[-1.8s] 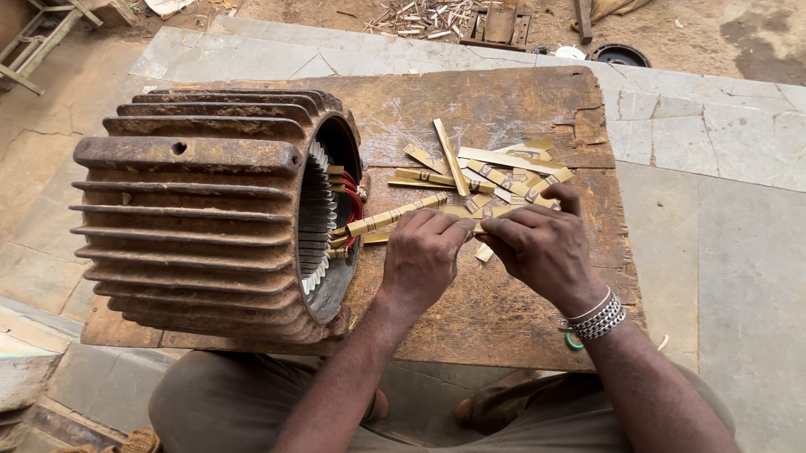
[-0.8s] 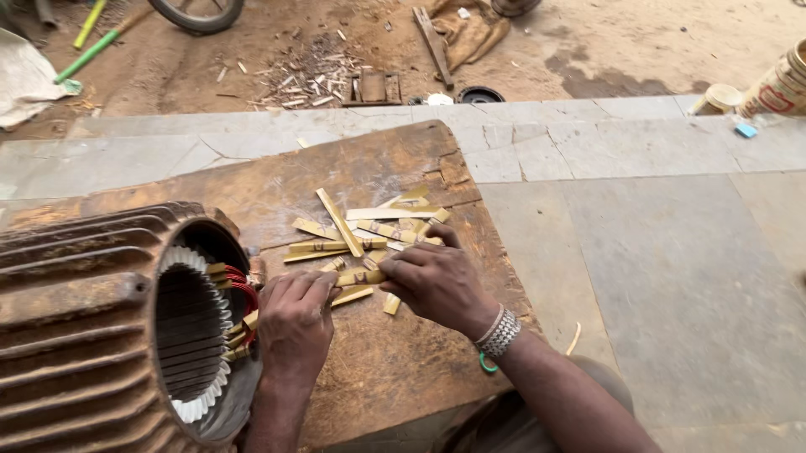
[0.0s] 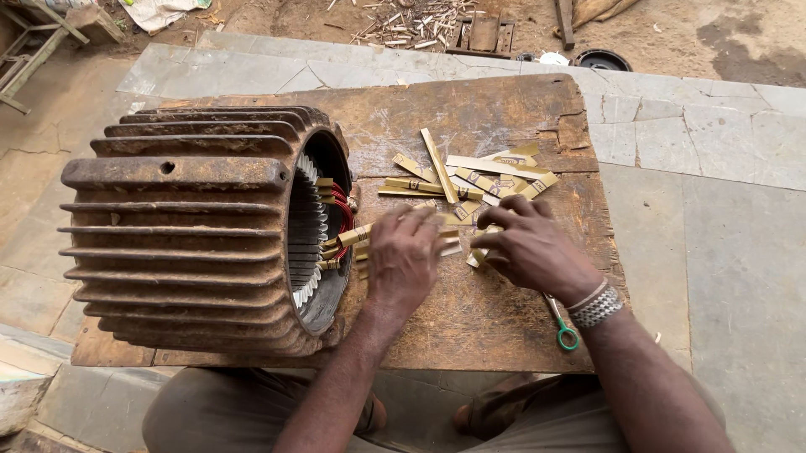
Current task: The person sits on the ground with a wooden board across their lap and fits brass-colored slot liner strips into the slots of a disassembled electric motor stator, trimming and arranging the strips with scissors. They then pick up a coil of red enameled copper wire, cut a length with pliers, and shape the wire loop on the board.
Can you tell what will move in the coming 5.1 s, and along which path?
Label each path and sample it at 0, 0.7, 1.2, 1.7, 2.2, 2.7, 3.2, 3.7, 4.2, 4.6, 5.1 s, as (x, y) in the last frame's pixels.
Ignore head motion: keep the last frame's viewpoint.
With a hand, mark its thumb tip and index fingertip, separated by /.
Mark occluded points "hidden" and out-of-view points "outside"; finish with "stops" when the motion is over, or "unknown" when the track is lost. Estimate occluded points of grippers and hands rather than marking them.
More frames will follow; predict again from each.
brass-colored slot liner strip: (496, 235) (460, 229) (459, 229) (463, 230) (464, 232) (452, 222) (460, 230) (459, 232) (406, 218) (399, 225) (399, 225)
left hand: (442, 238)/(436, 219) (456, 239)/(455, 221) (443, 227)/(445, 221) (442, 238)/(450, 229) (453, 233)/(454, 229) (427, 224)/(427, 226) (455, 242)/(451, 222) (454, 237)/(448, 235) (456, 250)/(445, 229) (474, 253)/(458, 231) (427, 248)/(429, 237)
right hand: (487, 268)/(475, 248) (461, 246)/(465, 229) (466, 243)/(471, 227) (466, 243)/(472, 234) (468, 245)/(473, 239) (468, 243)/(474, 228) (467, 245)/(467, 229) (475, 244)/(476, 234) (491, 231)/(487, 209) (485, 244)/(482, 231) (441, 251)/(444, 239)

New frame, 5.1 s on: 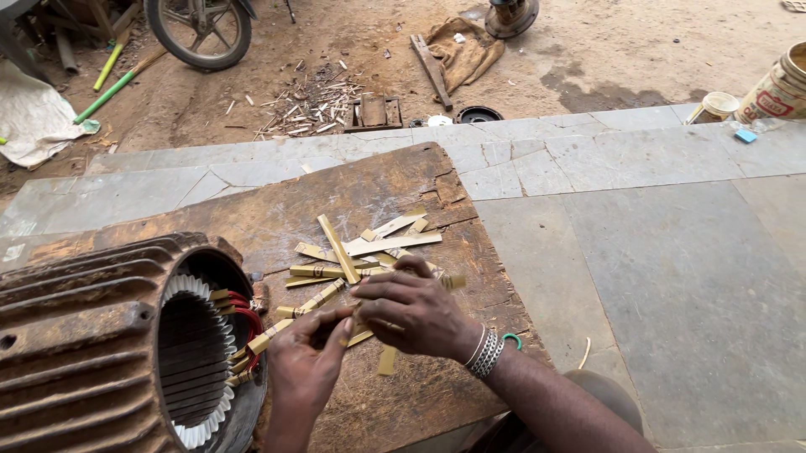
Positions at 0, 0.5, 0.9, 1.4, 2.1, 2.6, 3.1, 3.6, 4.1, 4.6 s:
brass-colored slot liner strip: (403, 292) (355, 319) (372, 309) (368, 315) (372, 314) (375, 297) (370, 295) (373, 290) hidden hidden
brass-colored slot liner strip: hidden hidden hidden hidden hidden hidden hidden hidden (370, 266) (355, 273)
left hand: (349, 326)/(349, 314) (356, 331)/(346, 308) (358, 321)/(352, 304) (350, 323)/(357, 306) (353, 308)/(360, 301) (362, 305)/(362, 298) (355, 297)/(352, 291) (370, 308)/(349, 276) (344, 297)/(320, 262) (331, 293)/(308, 266)
right hand: (361, 326)/(359, 314) (369, 330)/(361, 314) (373, 325)/(364, 304) (369, 322)/(370, 310) (380, 313)/(379, 302) (384, 312)/(384, 297) (387, 305)/(384, 289) (393, 297)/(392, 286) (424, 270)/(414, 261) (418, 276)/(411, 266)

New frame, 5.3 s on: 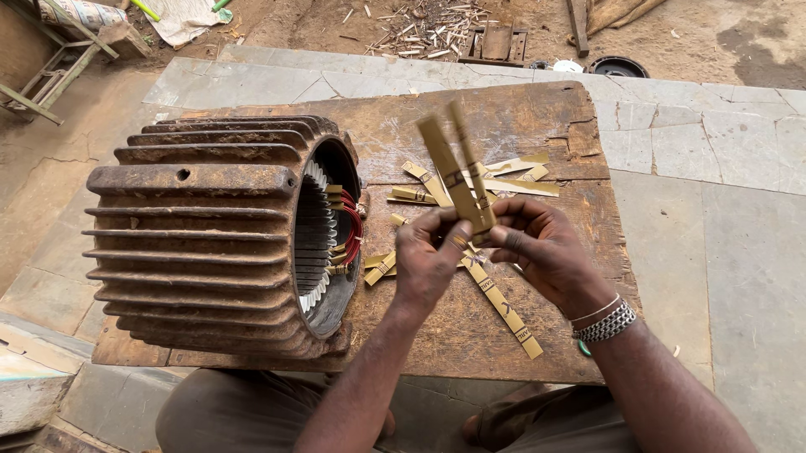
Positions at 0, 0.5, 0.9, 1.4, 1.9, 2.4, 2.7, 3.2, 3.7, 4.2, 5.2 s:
brass-colored slot liner strip: (450, 174) (473, 169) (439, 169) (470, 167) (481, 233) (475, 241) (470, 235) (475, 242) (477, 237) (470, 228) (387, 226)
brass-colored slot liner strip: (471, 164) (494, 168) (527, 157) (471, 191) stops
left hand: (468, 225)/(470, 215) (473, 239)/(470, 217) (471, 227)/(464, 209) (446, 221)/(444, 203) (471, 244)/(469, 222) (461, 247)/(467, 233) (451, 237)/(454, 230) (457, 238)/(464, 235) (458, 235)/(467, 228) (454, 232)/(453, 220) (451, 248)/(444, 228)
right hand: (499, 235)/(491, 215) (488, 247)/(482, 235) (492, 234)/(491, 225) (510, 217)/(523, 186) (475, 252)/(479, 229) (475, 250)/(480, 239) (476, 250)/(482, 233) (478, 250)/(483, 241) (477, 246)/(484, 237) (481, 242)/(488, 228) (469, 286)/(492, 267)

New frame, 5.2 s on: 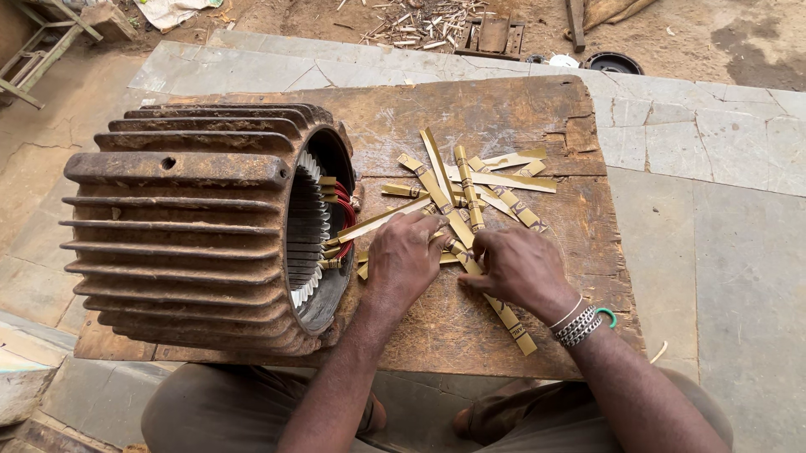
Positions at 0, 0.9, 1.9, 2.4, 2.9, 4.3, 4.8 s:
brass-colored slot liner strip: (496, 302) (471, 235) (468, 238) (469, 232) (462, 222) (462, 231) (462, 231)
brass-colored slot liner strip: hidden hidden hidden hidden hidden (468, 221) (473, 203)
left hand: (445, 243)/(438, 223) (457, 242)/(465, 225) (446, 236)/(453, 233) (458, 238)/(457, 225) (434, 225)/(434, 218) (434, 205)/(394, 175) (420, 193)/(415, 180)
right hand: (463, 281)/(486, 262) (473, 246)/(478, 234) (472, 247)/(478, 239) (473, 245)/(480, 233) (479, 240)/(486, 224) (496, 241)/(508, 236) (532, 226)/(543, 218)

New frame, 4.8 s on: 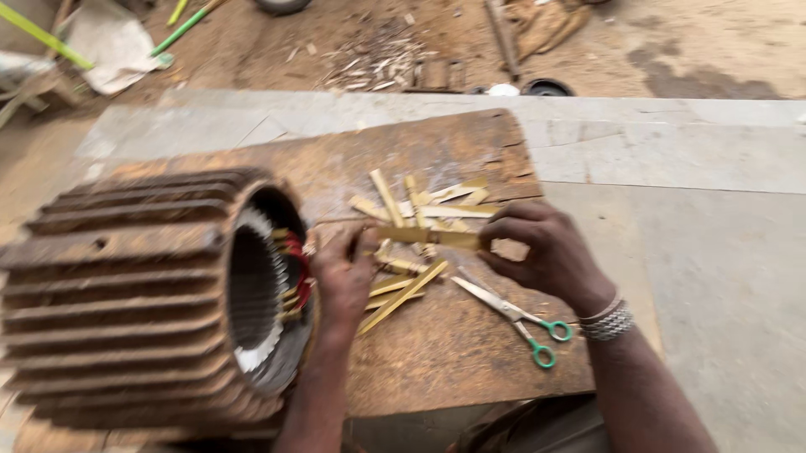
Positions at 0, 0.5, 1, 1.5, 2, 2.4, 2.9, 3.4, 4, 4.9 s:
brass-colored slot liner strip: (416, 205) (416, 205) (416, 205) (416, 205) (416, 205) (416, 205) (416, 205) (416, 205) (416, 205) (429, 218)
brass-colored slot liner strip: (426, 235) (415, 255) (416, 257) (430, 263) (431, 262) (423, 257) (428, 262) (432, 265) (433, 268) (361, 269)
left hand: (376, 232)/(370, 219) (401, 267)/(404, 254) (393, 270)/(393, 251) (412, 270)/(423, 259) (415, 266)/(417, 256) (404, 258)/(403, 250) (414, 258)/(418, 260) (415, 262)/(423, 263) (415, 271)/(421, 272) (432, 252)/(415, 233)
right hand: (483, 251)/(491, 243) (423, 271)/(412, 255) (411, 269)/(415, 259) (432, 273)/(436, 266) (440, 271)/(444, 260) (440, 272)/(442, 256) (435, 274)/(439, 263) (437, 273)/(440, 268) (436, 279)/(441, 277) (519, 224)/(524, 221)

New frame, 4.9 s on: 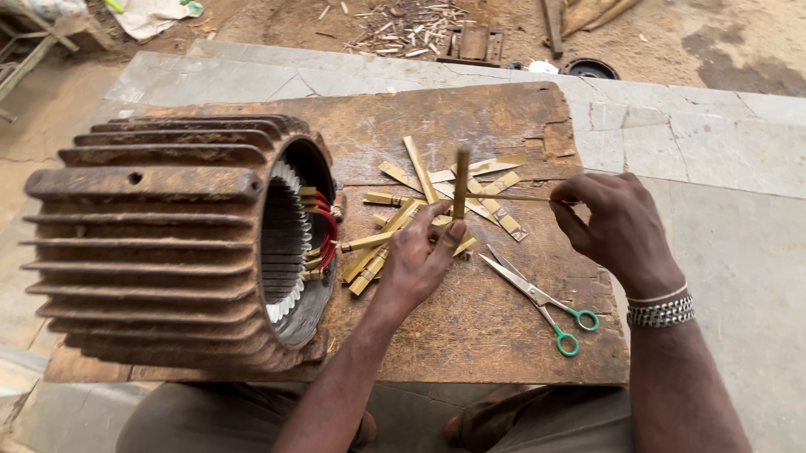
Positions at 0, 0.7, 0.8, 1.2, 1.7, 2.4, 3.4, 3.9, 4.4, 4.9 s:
brass-colored slot liner strip: (461, 191) (428, 182) stops
brass-colored slot liner strip: (514, 196) (466, 205) (464, 204) (465, 213) (460, 235) (449, 241) (451, 237) (455, 240) (460, 244) (426, 237)
left hand: (460, 227)/(442, 207) (424, 207)/(422, 192) (422, 209)/(418, 187) (421, 207)/(424, 198) (443, 244)/(445, 228) (427, 256)/(442, 242) (434, 237)/(429, 231) (441, 241)/(441, 238) (444, 245)/(450, 244) (425, 251)/(417, 226)
right hand: (554, 206)/(560, 204) (525, 226)/(534, 226) (521, 226)/(526, 226) (517, 229)/(523, 225) (453, 256)/(458, 229) (456, 255)/(460, 249) (466, 251)/(469, 236) (460, 255)/(464, 244) (464, 255)/(470, 250) (493, 216)/(504, 199)

